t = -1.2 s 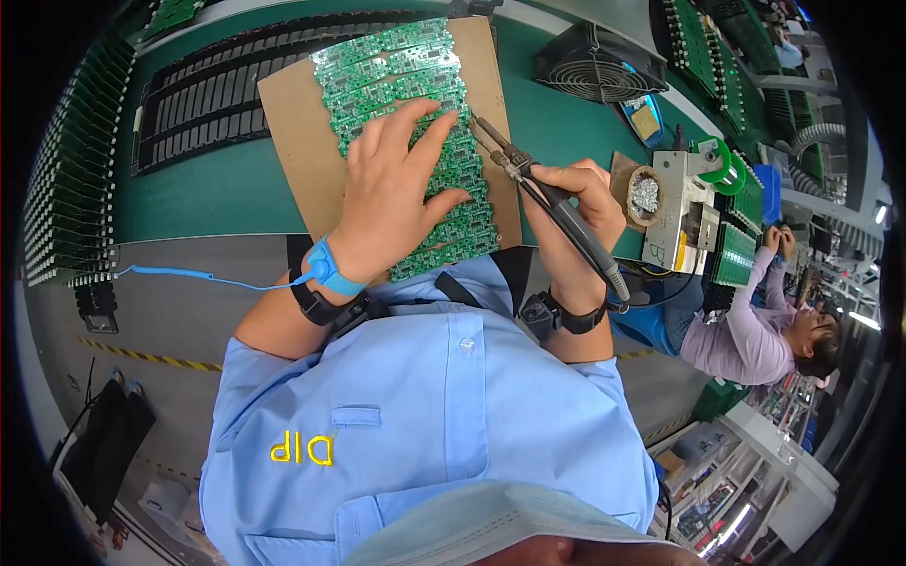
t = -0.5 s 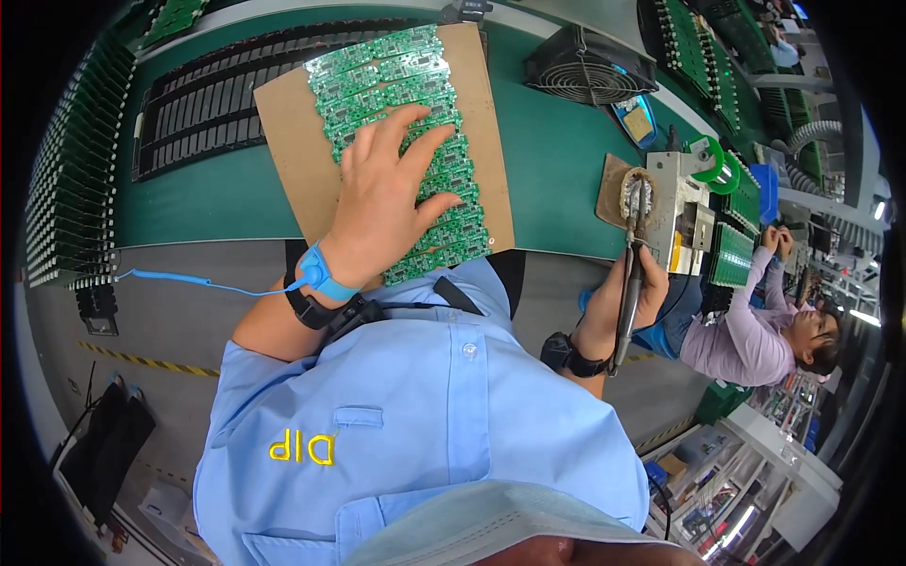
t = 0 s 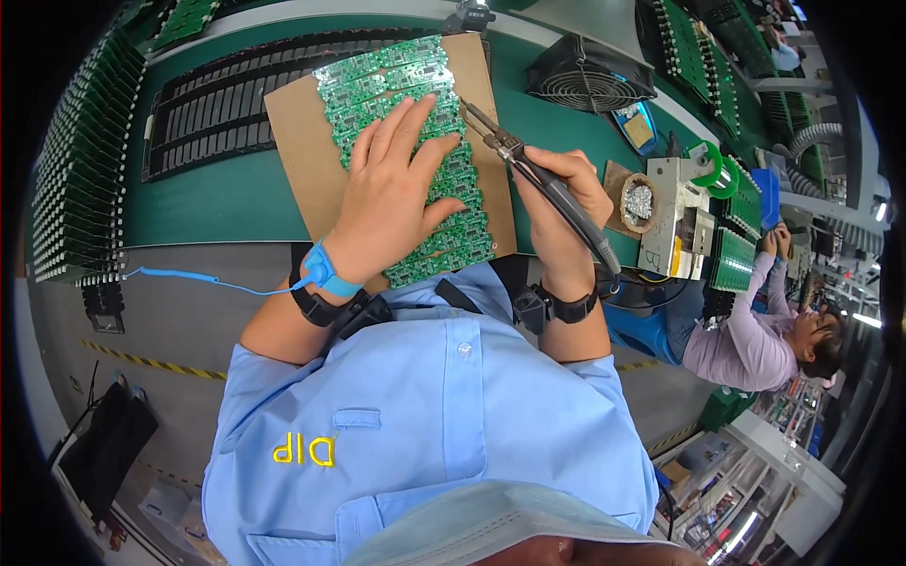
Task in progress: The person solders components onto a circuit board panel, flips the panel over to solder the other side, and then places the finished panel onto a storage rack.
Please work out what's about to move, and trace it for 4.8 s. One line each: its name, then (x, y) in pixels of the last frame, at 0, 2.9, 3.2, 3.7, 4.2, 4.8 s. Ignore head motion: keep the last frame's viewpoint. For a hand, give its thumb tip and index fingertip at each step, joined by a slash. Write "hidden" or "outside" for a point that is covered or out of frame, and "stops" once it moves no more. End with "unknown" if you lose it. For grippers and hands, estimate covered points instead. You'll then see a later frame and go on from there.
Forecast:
soldering iron: (538, 178) (545, 164) (542, 165) (548, 170) (634, 282) (545, 169)
right hand: (516, 171)/(526, 151) (520, 157)/(529, 140) (515, 159)/(526, 140) (522, 166)/(534, 148) (629, 261)/(645, 253) (518, 163)/(529, 143)

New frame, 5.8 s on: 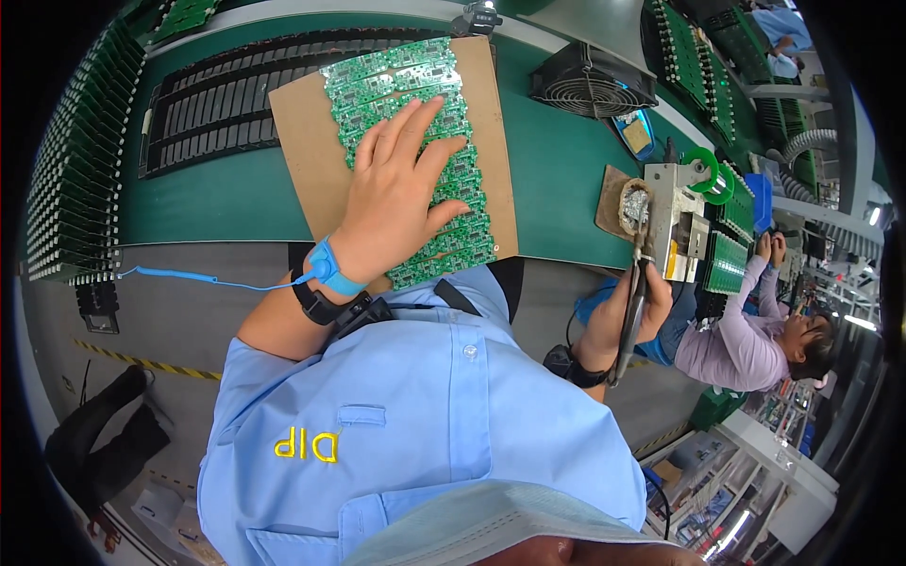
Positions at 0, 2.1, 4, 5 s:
soldering iron: (636, 290) (565, 158) (550, 146) (560, 156)
right hand: (627, 263)/(646, 263) (541, 157)/(550, 132) (520, 140)/(533, 126) (535, 151)/(548, 133)

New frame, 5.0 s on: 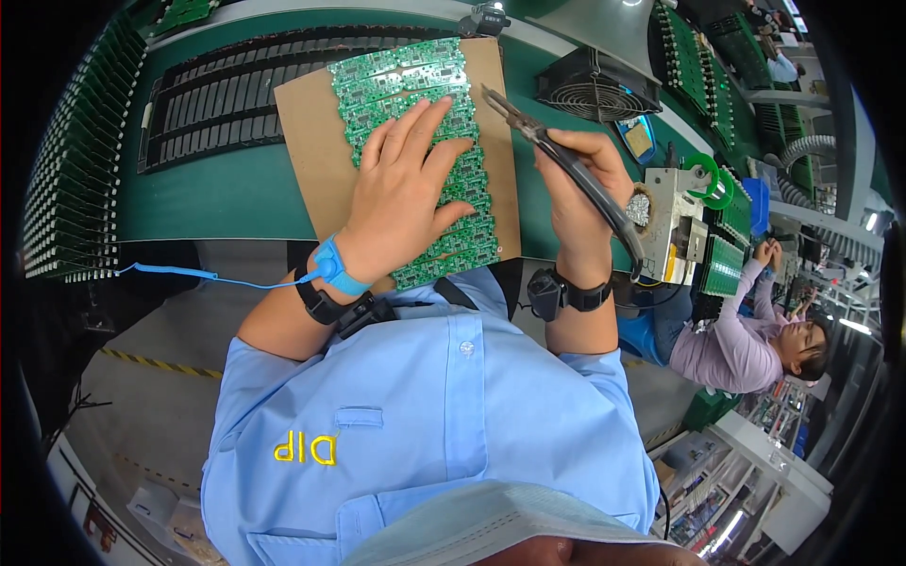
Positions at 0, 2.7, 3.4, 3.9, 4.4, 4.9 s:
soldering iron: (563, 158) hidden (554, 121) (566, 136) (608, 290) (674, 204)

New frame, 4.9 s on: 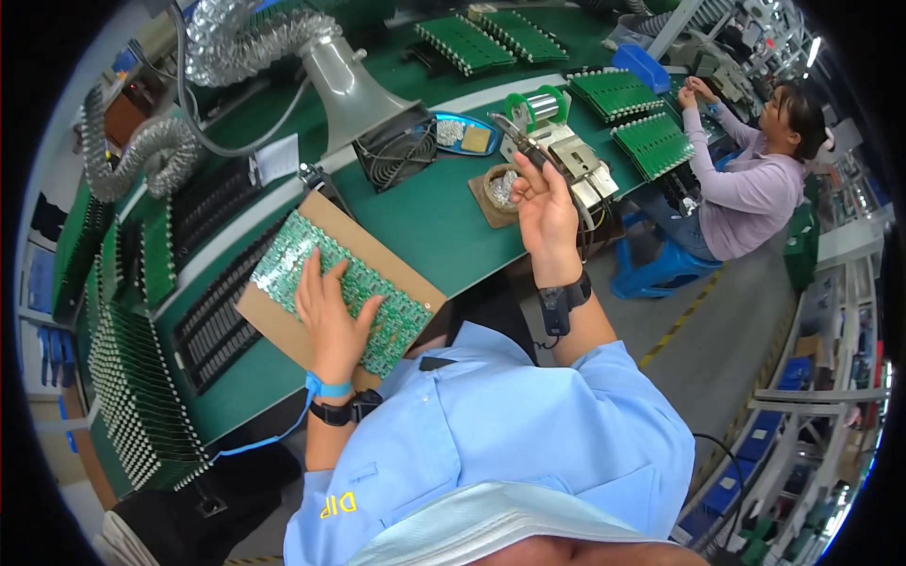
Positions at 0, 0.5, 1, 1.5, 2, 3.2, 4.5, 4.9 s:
green circuit board panel: (341, 293) (341, 293) (346, 293) (349, 300) (344, 307) (355, 304) (281, 370) (304, 315)
soldering iron: (532, 151) (512, 197) stops
left hand: (373, 300)/(344, 266) (368, 296)/(341, 262) (302, 267)/(278, 239) (293, 272)/(265, 247) (261, 335)/(247, 327) (286, 338)/(282, 333) (269, 369)/(238, 346) (271, 334)/(250, 305)
right hand: (551, 167)/(534, 152) (540, 176)/(495, 173) (434, 345)/(432, 346) (427, 361)/(419, 357) (445, 282)/(438, 271) (431, 261)/(424, 248) (390, 338)/(357, 292) (389, 330)/(363, 305)

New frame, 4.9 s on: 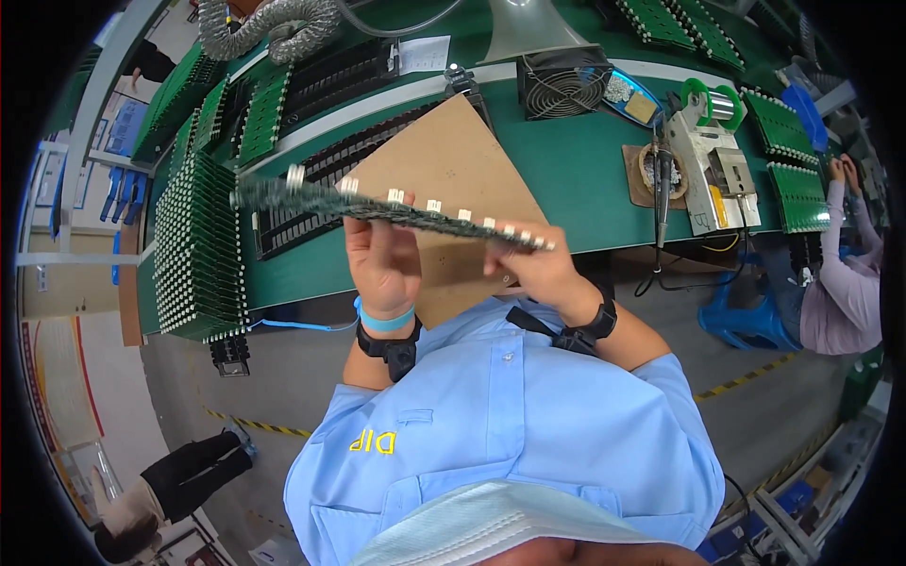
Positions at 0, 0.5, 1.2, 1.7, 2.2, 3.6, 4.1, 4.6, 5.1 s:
green circuit board panel: (411, 215) (457, 212) (459, 214) (464, 219) (461, 219) (461, 213) (464, 207) (451, 208) (451, 208)
left hand: (368, 223)/(354, 187) (384, 222)/(361, 199) (388, 225)/(372, 203) (398, 231)/(377, 210) (402, 236)/(372, 206) (396, 224)/(357, 189) (386, 222)/(352, 193) (379, 234)/(348, 208) (389, 236)/(352, 208)
right hand: (493, 263)/(478, 228) (535, 199)/(537, 183) (535, 200)/(541, 183) (542, 197)/(546, 179) (544, 197)/(546, 173) (533, 198)/(537, 169) (534, 203)/(542, 169) (538, 195)/(556, 151) (548, 194)/(578, 146)

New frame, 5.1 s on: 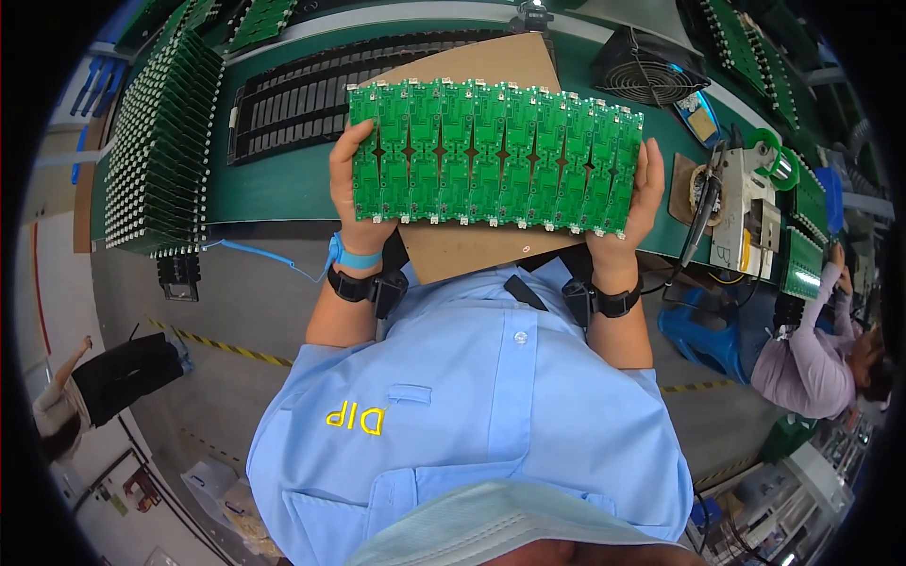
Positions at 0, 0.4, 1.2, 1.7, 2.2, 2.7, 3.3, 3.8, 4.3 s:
green circuit board panel: (491, 154) (495, 155) (486, 161) (491, 136) (498, 143) (567, 158) (528, 157) (506, 171) (451, 188)
left hand: (405, 165)/(370, 122) (407, 164)/(373, 122) (399, 153)/(377, 139) (399, 167)/(393, 153) (432, 231)/(422, 188) (537, 244)/(562, 206) (533, 149)/(552, 111) (520, 159)/(521, 146) (480, 212)/(464, 210)
right hand: (595, 174)/(648, 141) (596, 176)/(646, 143) (592, 172)/(602, 146) (583, 175)/(634, 134) (460, 247)/(536, 120) (554, 289)/(588, 193) (631, 238)/(618, 198) (610, 233)/(596, 193) (682, 227)/(668, 185)

